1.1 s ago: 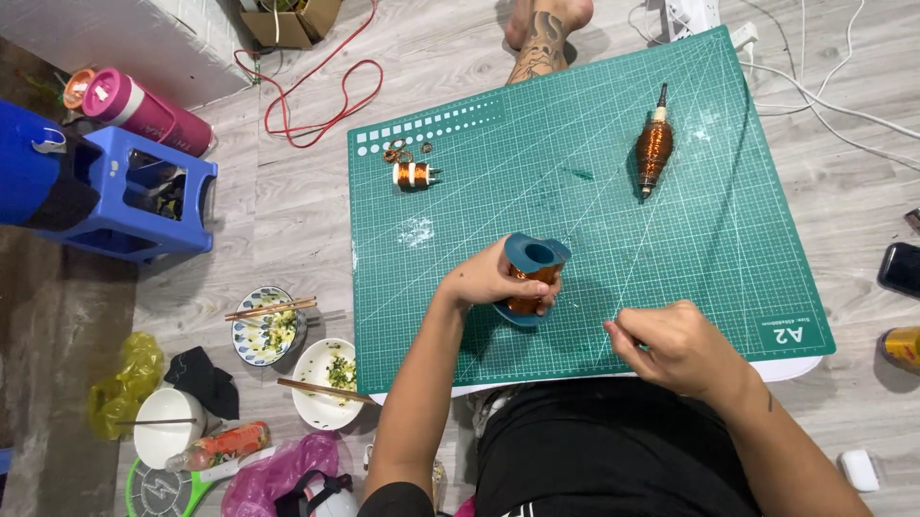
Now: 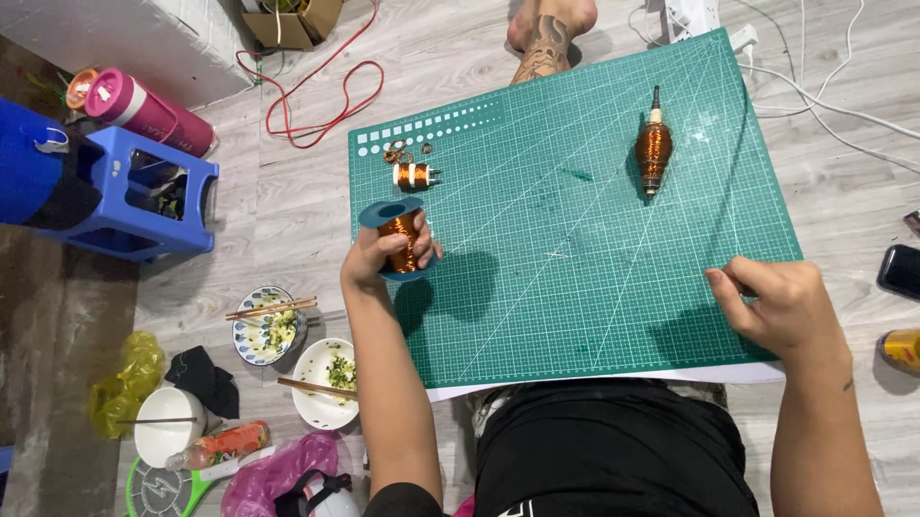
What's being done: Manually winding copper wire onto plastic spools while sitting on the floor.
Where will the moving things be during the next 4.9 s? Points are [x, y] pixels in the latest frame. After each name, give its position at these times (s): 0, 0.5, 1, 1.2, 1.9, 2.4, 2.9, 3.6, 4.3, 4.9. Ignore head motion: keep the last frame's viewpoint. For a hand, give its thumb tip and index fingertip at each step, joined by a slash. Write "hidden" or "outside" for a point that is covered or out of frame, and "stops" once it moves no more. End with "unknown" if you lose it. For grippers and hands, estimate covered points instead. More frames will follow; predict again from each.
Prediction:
blue plastic spool of copper wire: [398, 241] [498, 266] [568, 307] [569, 313] [582, 313] [560, 272] [559, 246] [559, 245] [565, 232] [577, 288]
left hand: [406, 243]/[420, 230] [512, 278]/[522, 264] [592, 327]/[593, 317] [592, 331]/[591, 326] [598, 353]/[610, 322] [579, 301]/[578, 261] [575, 275]/[562, 229] [533, 218]/[547, 217] [540, 222]/[543, 223] [561, 268]/[559, 270]
right hand: [720, 270]/[738, 297] [692, 301]/[692, 250] [595, 328]/[597, 313] [610, 322]/[605, 322] [642, 305]/[636, 305] [644, 275]/[642, 280] [647, 268]/[645, 270] [628, 279]/[623, 281] [605, 307]/[599, 307] [633, 259]/[639, 267]

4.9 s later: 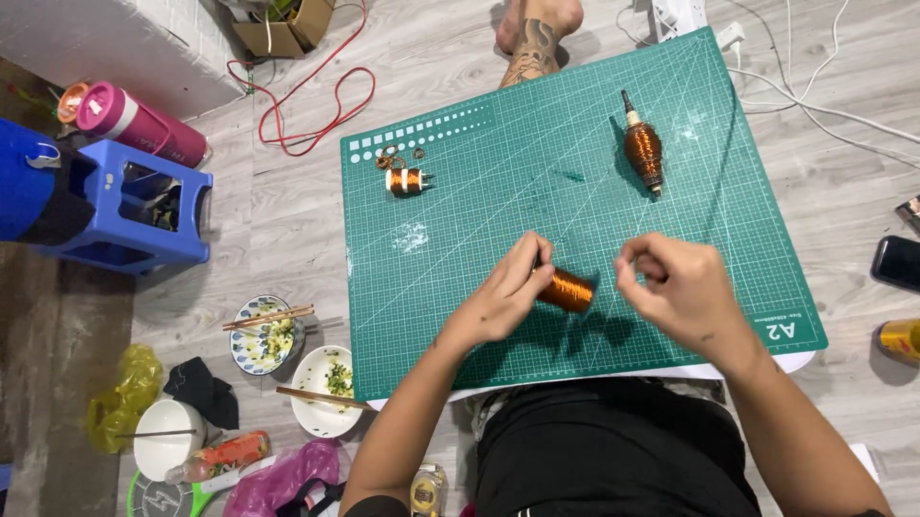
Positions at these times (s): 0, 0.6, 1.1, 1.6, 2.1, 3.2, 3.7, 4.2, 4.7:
blue plastic spool of copper wire: [565, 290] [572, 327] [547, 248] [565, 290] [539, 262] [538, 285] [555, 277] [555, 341] [542, 254]
left hand: [548, 270]/[546, 272] [560, 298]/[563, 296] [526, 229]/[521, 233] [551, 268]/[549, 270] [519, 238]/[517, 243] [516, 254]/[515, 260] [532, 259]/[532, 262] [544, 306]/[539, 307] [514, 244]/[512, 246]
right hand: [619, 260]/[626, 267] [604, 269]/[609, 264] [588, 297]/[588, 305] [603, 288]/[601, 285] [567, 298]/[567, 296] [570, 300]/[580, 300] [577, 312]/[573, 307] [588, 288]/[587, 286] [568, 325]/[565, 317]

